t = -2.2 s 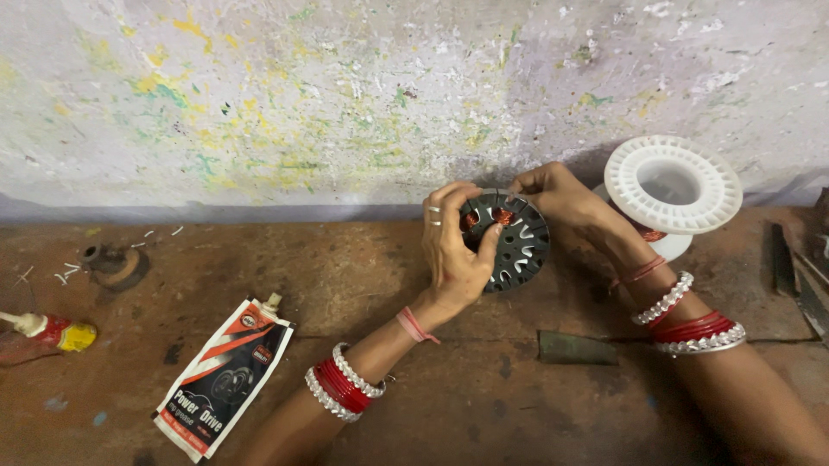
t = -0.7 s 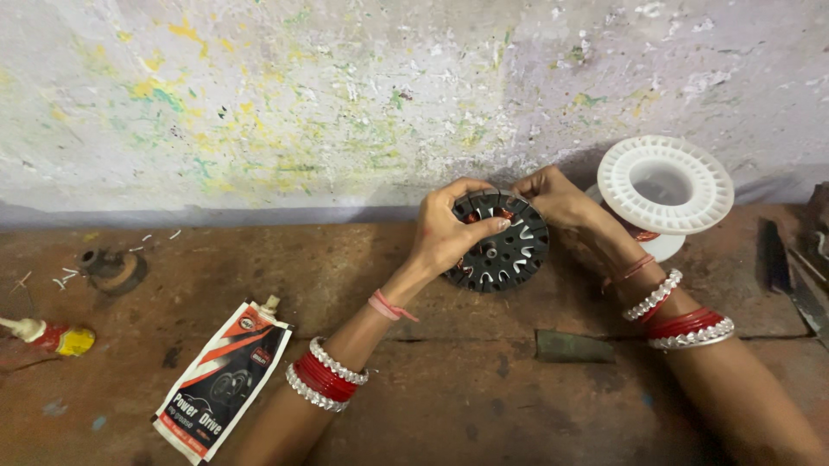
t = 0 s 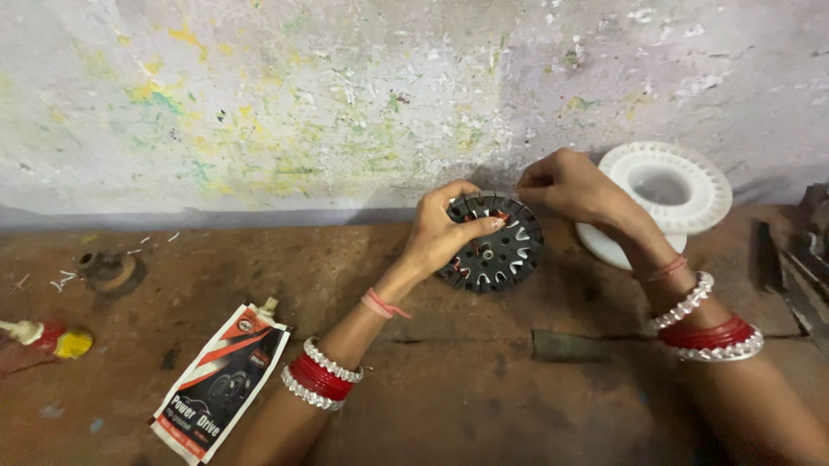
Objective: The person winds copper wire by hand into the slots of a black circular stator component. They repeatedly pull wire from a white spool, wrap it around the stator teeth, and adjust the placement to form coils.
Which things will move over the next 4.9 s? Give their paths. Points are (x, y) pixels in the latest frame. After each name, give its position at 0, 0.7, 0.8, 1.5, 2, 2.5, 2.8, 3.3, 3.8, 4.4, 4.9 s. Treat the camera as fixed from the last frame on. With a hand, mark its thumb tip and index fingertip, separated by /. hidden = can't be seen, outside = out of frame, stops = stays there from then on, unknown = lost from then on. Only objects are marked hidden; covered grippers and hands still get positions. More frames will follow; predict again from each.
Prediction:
white spool of copper wire: (655, 202) (655, 202) (655, 202) (655, 202) (655, 202) (621, 240) (622, 241) (669, 235) (673, 233) (704, 232) (704, 232)
left hand: (498, 225)/(486, 208) (497, 227)/(485, 210) (497, 225)/(485, 209) (497, 224)/(481, 206) (498, 221)/(483, 206) (512, 242)/(508, 232) (511, 248)/(501, 239) (498, 247)/(488, 242) (496, 242)/(482, 242) (487, 232)/(480, 232) (484, 232)/(479, 227)
right hand: (524, 197)/(524, 193) (532, 203)/(534, 198) (526, 212)/(523, 202) (530, 214)/(523, 204) (508, 227)/(503, 221) (565, 170)/(570, 165) (569, 192)/(627, 130) (628, 182)/(687, 169) (628, 208)/(677, 160) (571, 201)/(577, 150) (507, 204)/(501, 203)

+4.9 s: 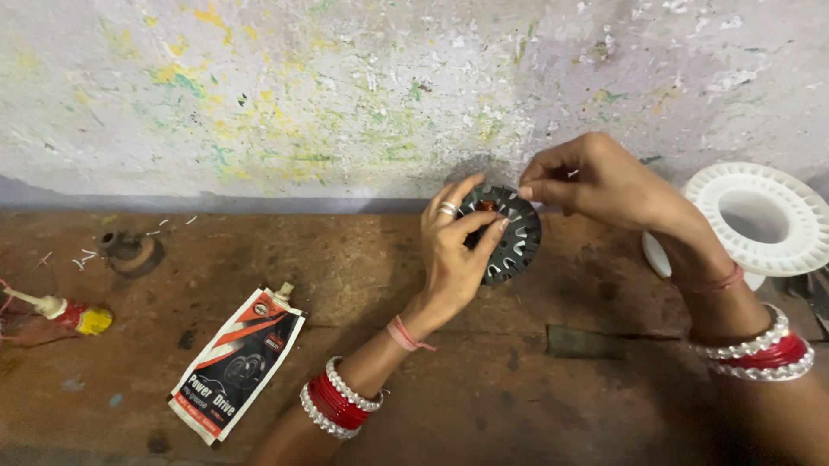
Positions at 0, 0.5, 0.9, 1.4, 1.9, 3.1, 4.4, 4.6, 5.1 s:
left hand: (504, 224)/(499, 219) (491, 215)/(489, 210) (489, 216)/(482, 212) (488, 214)/(480, 213) (488, 215)/(475, 196) (481, 210)/(476, 200) (482, 220)/(477, 204) (484, 220)/(478, 205) (487, 216)/(450, 172)
right hand: (528, 196)/(523, 195) (481, 170)/(486, 168) (478, 174)/(482, 171) (483, 180)/(488, 188) (489, 189)/(485, 191) (488, 198)/(486, 207) (487, 197)/(488, 203) stops

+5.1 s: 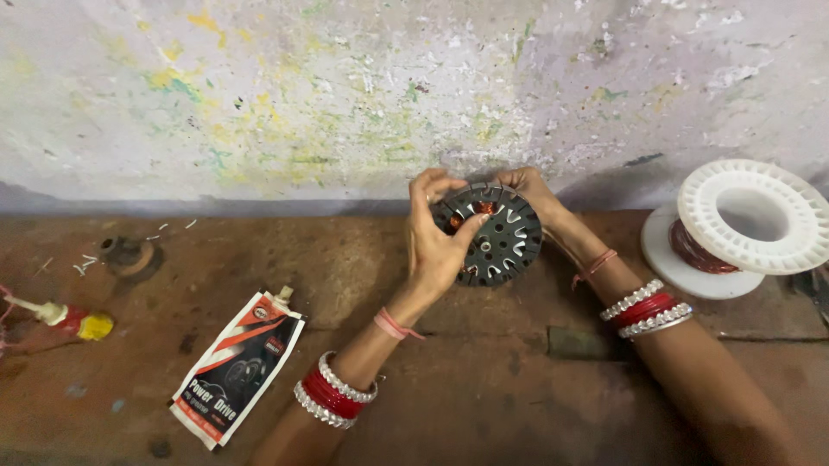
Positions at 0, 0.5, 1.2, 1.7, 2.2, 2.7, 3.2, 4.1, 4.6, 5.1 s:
white spool of copper wire: (738, 229) (738, 229) (738, 229) (738, 229) (738, 229) (738, 229) (738, 229) (738, 229) (702, 226) (714, 224)
left hand: (483, 215)/(444, 172) (484, 217)/(469, 181) (484, 217)/(476, 194) (482, 217)/(473, 192) (481, 216)/(472, 195) (481, 216)/(471, 198) (490, 218)/(479, 202) (498, 237)/(499, 217) (508, 240)/(499, 225) (504, 234)/(488, 232)
right hand: (486, 196)/(489, 200) (519, 174)/(529, 181) (522, 208)/(517, 202) (527, 211)/(518, 205) (519, 214)/(522, 210) (520, 208)/(518, 207) (523, 219)/(516, 216) (518, 236)/(508, 229) (631, 160)/(702, 172) (669, 176)/(734, 177)

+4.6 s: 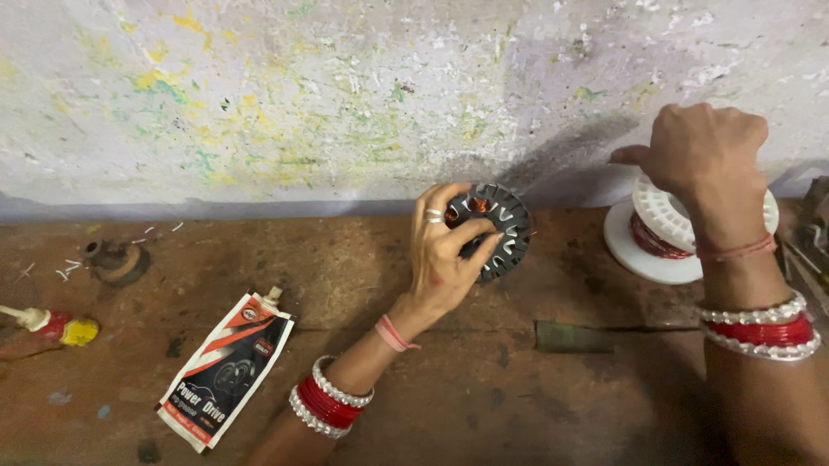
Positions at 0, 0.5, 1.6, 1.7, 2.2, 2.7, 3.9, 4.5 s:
white spool of copper wire: (684, 223) (695, 221) (723, 215) stops
left hand: (497, 239)/(487, 224) (493, 234)/(477, 232) (485, 222)/(477, 216) (482, 220)/(476, 216) (480, 221)/(476, 215) (480, 220)/(476, 209) (471, 215)/(462, 208) (468, 226)/(463, 183)
right hand: (615, 159)/(684, 170) (652, 174)/(714, 175) (490, 184)/(486, 177) (484, 173)/(483, 168) (483, 175)/(485, 171) (487, 196)/(482, 198) (480, 204)/(481, 207) (480, 192)/(488, 202)

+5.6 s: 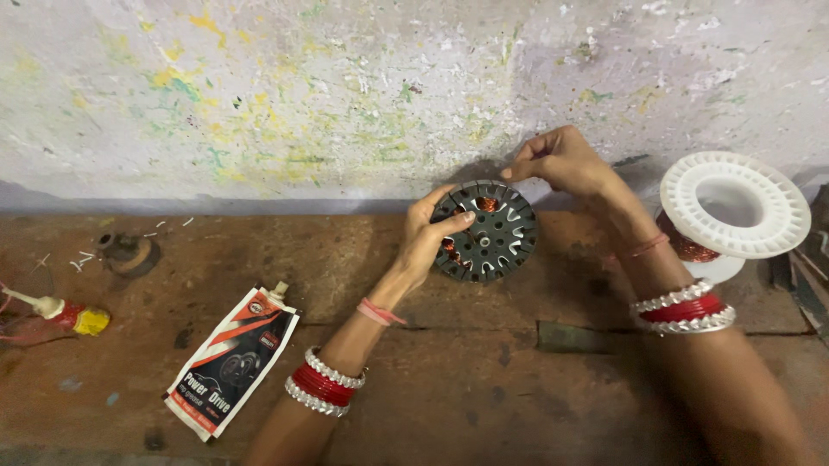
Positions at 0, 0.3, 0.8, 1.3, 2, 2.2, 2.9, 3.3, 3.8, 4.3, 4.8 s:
left hand: (471, 218)/(471, 195) (473, 219)/(472, 191) (459, 200)/(468, 190) (447, 195)/(463, 203) (448, 194)/(464, 204) (448, 193)/(464, 200) (484, 230)/(492, 209) (503, 241)/(492, 228) (498, 233)/(493, 221) (493, 222)/(486, 213) (481, 216)/(477, 208)
right hand: (508, 173)/(514, 172) (516, 176)/(515, 173) (519, 178)/(518, 174) (519, 182)/(515, 177) (516, 217)/(510, 215) (515, 223)/(507, 222) (516, 222)/(506, 218) (528, 216)/(516, 215) (528, 232)/(510, 222) (530, 170)/(531, 170) (480, 169)/(483, 168)

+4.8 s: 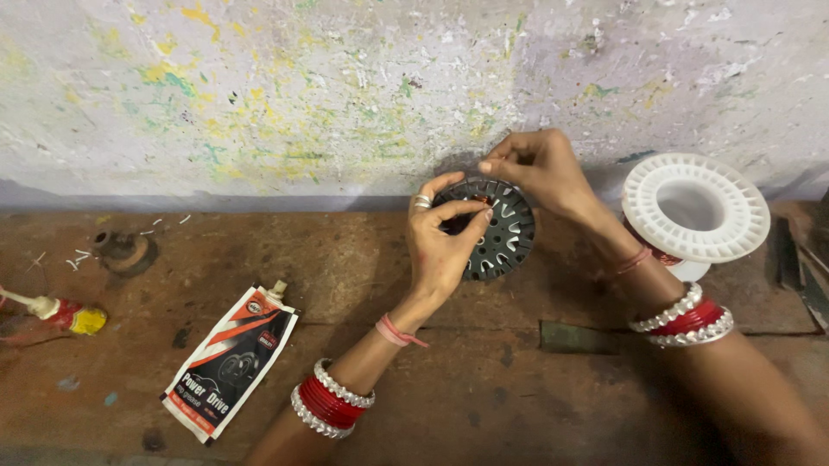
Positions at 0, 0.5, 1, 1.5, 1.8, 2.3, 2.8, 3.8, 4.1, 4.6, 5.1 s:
black circular stator: (486, 229) (485, 228) (487, 230) (489, 233) (487, 233) (480, 229) (479, 230) (480, 229) (473, 229) (485, 231) (501, 246)
left hand: (488, 217)/(484, 209) (480, 212)/(475, 207) (486, 220)/(486, 209) (483, 213)/(484, 196) (480, 201)/(474, 195) (457, 199)/(455, 197) (450, 197)/(450, 195) (458, 199)/(455, 175) (458, 179)/(466, 176) (469, 184)/(479, 189) (488, 199)/(494, 197)
right hand: (487, 168)/(489, 167) (475, 172)/(478, 176) (480, 191)/(474, 197) (486, 197)/(477, 202) (482, 200)/(476, 202) (477, 207)/(468, 199) (476, 211)/(472, 204) (482, 197)/(482, 195) (491, 196)/(482, 188) (517, 191)/(508, 198) (533, 200)/(525, 206)

